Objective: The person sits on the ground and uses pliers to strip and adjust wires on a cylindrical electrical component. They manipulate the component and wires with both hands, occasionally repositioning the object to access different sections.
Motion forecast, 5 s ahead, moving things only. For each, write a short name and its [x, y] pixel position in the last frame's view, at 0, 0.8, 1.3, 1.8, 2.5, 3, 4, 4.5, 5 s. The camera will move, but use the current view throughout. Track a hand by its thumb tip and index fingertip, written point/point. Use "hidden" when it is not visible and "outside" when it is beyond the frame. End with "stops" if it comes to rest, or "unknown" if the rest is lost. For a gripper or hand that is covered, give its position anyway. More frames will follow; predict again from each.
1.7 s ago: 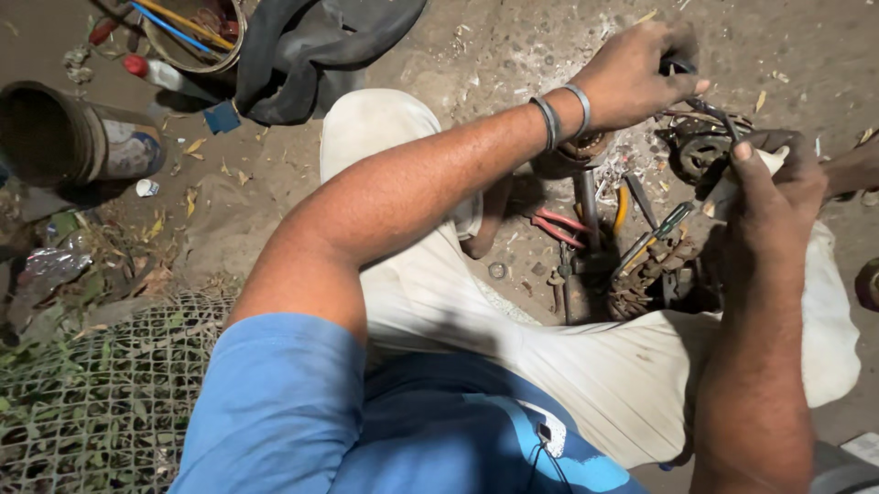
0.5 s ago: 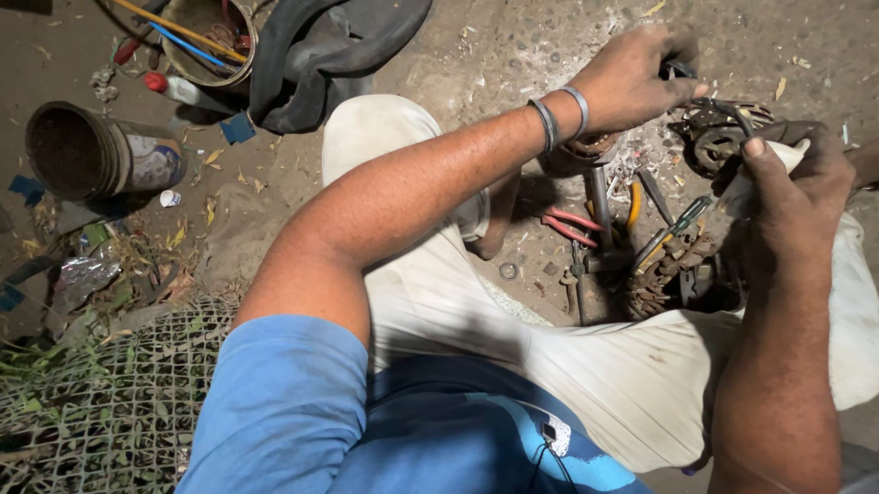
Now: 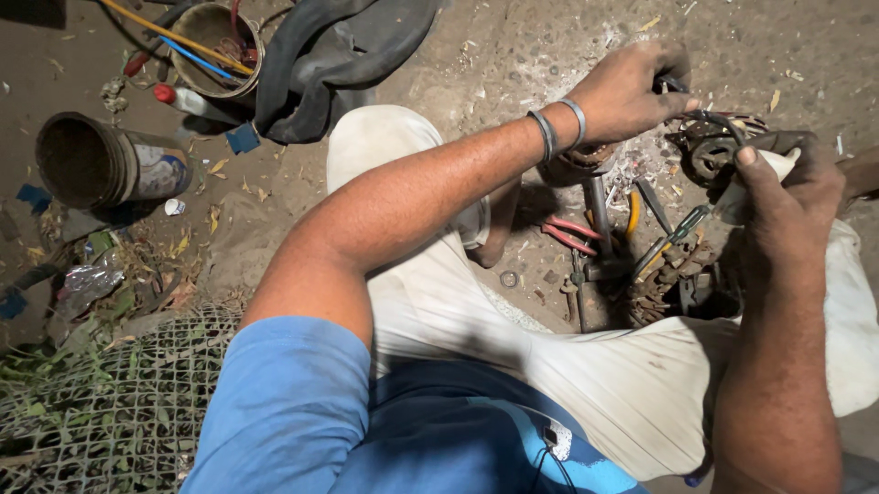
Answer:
white test bulb with black wire: [765, 169] [760, 162] [748, 159] [744, 158] [738, 161] [735, 159] [733, 161] stops
left hand: [693, 104]/[674, 88] [655, 114]/[667, 96] [629, 121]/[641, 114] [626, 122]/[634, 117] [623, 122]/[630, 126] [624, 122]/[628, 127] [621, 127]/[628, 128] stops
right hand: [742, 161]/[757, 160] [734, 154]/[749, 152] [723, 148]/[737, 145] [719, 149]/[737, 143] [714, 149]/[730, 144] [711, 150]/[726, 138] [707, 153]/[721, 141] [706, 155]/[721, 141] [701, 153]/[715, 126]

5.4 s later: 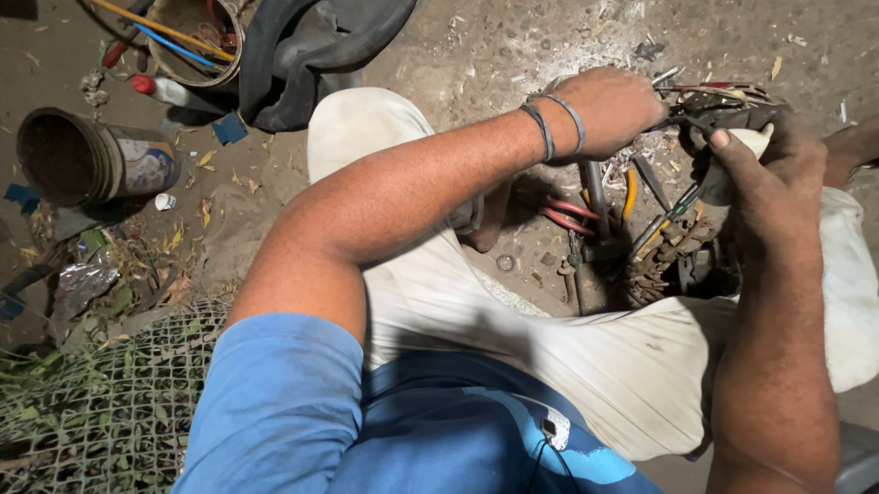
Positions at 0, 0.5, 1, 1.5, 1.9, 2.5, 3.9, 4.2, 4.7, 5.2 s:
left hand: [632, 118]/[631, 123] [630, 116]/[628, 123] [630, 118]/[630, 125] [627, 117]/[622, 127] [627, 131]/[623, 134] [624, 133]/[625, 131] [617, 134]/[615, 135] [613, 132]/[612, 134] stops
right hand: [713, 138]/[727, 109] [715, 139]/[730, 116] [714, 137]/[728, 116] [708, 138]/[723, 127] [712, 142]/[728, 115] [711, 143]/[719, 131] stops

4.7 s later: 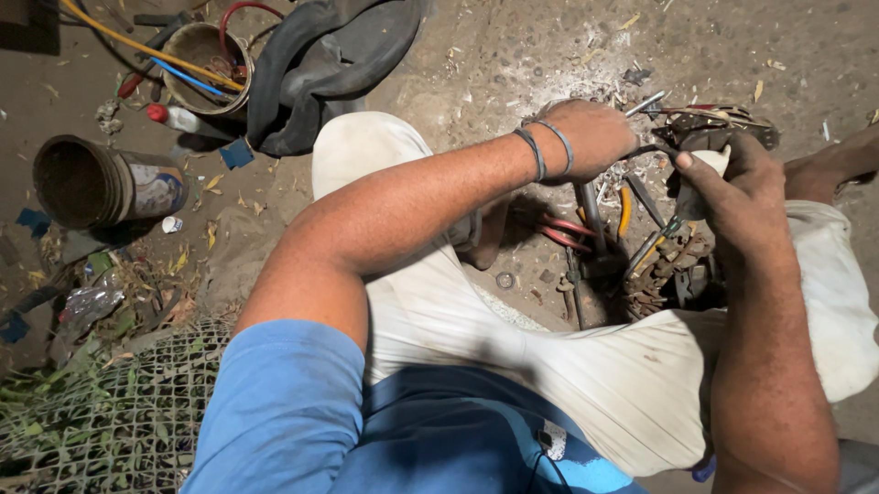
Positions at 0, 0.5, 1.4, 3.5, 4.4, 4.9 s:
white test bulb with black wire: [703, 169] [703, 168] [701, 169] [684, 156] [699, 162] [691, 162]
left hand: [598, 153]/[601, 156] [595, 152]/[599, 156] [596, 151]/[599, 155] [587, 90]/[617, 42] [557, 87]/[569, 57] [557, 92]/[565, 67]
right hand: [681, 159]/[692, 146] [680, 158]/[690, 146] [681, 160]/[691, 149] [664, 146]/[674, 134] [677, 155]/[689, 142] [669, 152]/[680, 144]

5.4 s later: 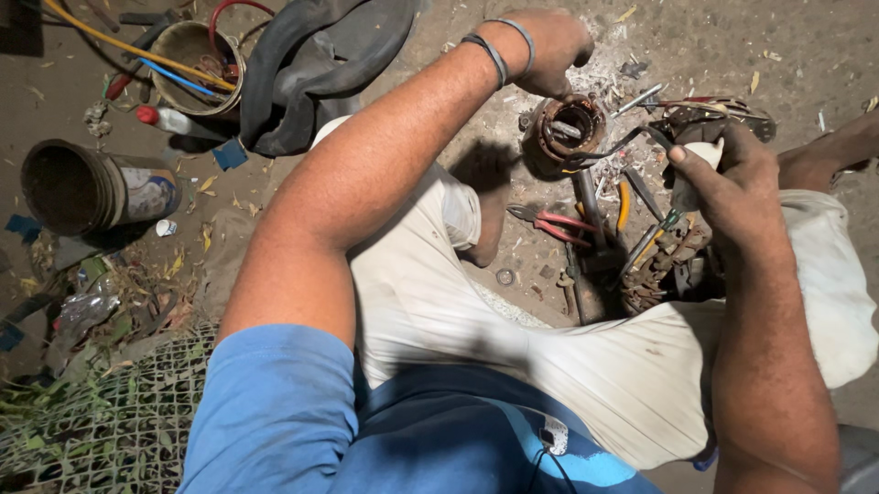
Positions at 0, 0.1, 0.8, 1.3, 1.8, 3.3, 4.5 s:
left hand: [564, 95]/[560, 66] [564, 95]/[562, 66] [562, 94]/[565, 72] [562, 99]/[566, 74] [562, 98]/[565, 74] [627, 135]/[641, 115] [619, 85]/[619, 70]
right hand: [675, 153]/[687, 144] [674, 153]/[687, 144] [670, 156]/[681, 147] [665, 155]/[677, 147] [666, 155]/[676, 147] [691, 142]/[698, 132] [683, 138]/[691, 121]

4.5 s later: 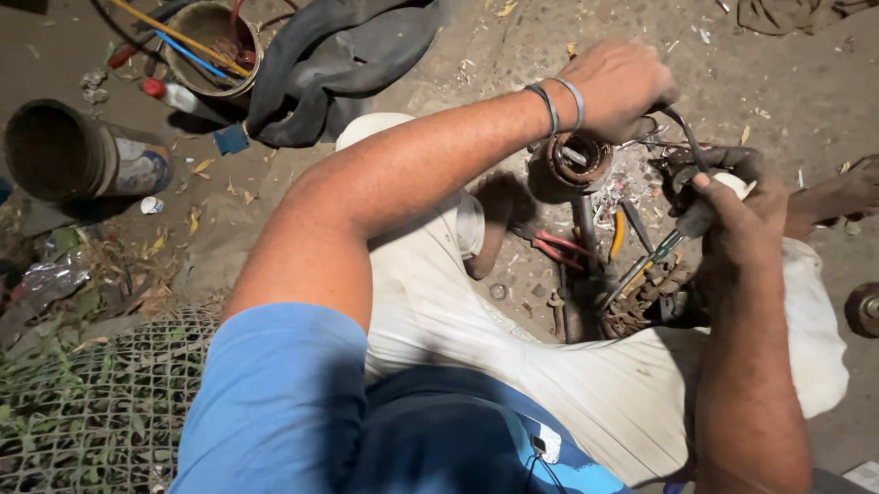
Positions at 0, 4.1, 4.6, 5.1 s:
cylindrical motor stator with copper windings: [575, 161] hidden [564, 92] [542, 107]
red-handled pliers: [549, 244] [540, 244] [548, 240] [689, 162]
right hand: [701, 178]/[708, 163] [548, 260]/[551, 240] [542, 249]/[555, 256] [639, 203]/[639, 184]

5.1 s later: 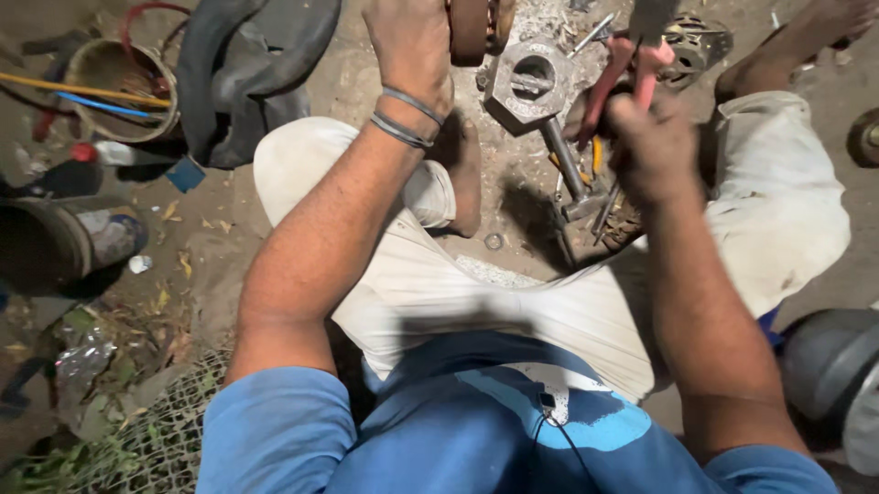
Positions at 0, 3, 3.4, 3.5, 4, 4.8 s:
cylindrical motor stator with copper windings: [475, 25] hidden [516, 80] stops
red-handled pliers: [635, 58] [533, 143] [526, 168] [531, 164] [548, 153] [549, 138]
right hand: [595, 116]/[592, 91] [529, 192]/[528, 173] [537, 228]/[530, 239] [550, 224]/[541, 237] [571, 216]/[556, 237] [555, 196]/[564, 168]

